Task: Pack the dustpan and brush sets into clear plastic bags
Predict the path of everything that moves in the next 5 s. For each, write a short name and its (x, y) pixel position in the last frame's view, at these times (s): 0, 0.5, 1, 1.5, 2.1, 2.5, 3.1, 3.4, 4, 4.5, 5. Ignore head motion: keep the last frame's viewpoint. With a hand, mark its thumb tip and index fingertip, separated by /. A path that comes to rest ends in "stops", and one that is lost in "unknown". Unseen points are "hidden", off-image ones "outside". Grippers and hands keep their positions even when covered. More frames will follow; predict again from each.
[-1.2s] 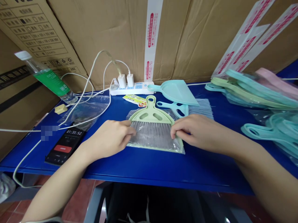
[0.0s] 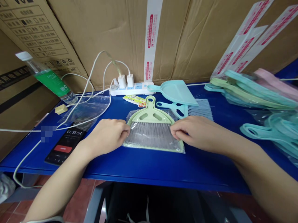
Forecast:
right hand: (178, 131)/(185, 140) (177, 128)/(181, 137) (178, 130)/(186, 138) (180, 129)/(189, 136) (178, 132)/(182, 142) (177, 132)/(176, 142) (178, 132)/(184, 141) (179, 131)/(183, 141) (180, 131)/(182, 141) (180, 131)/(183, 141) (180, 131)/(185, 141)

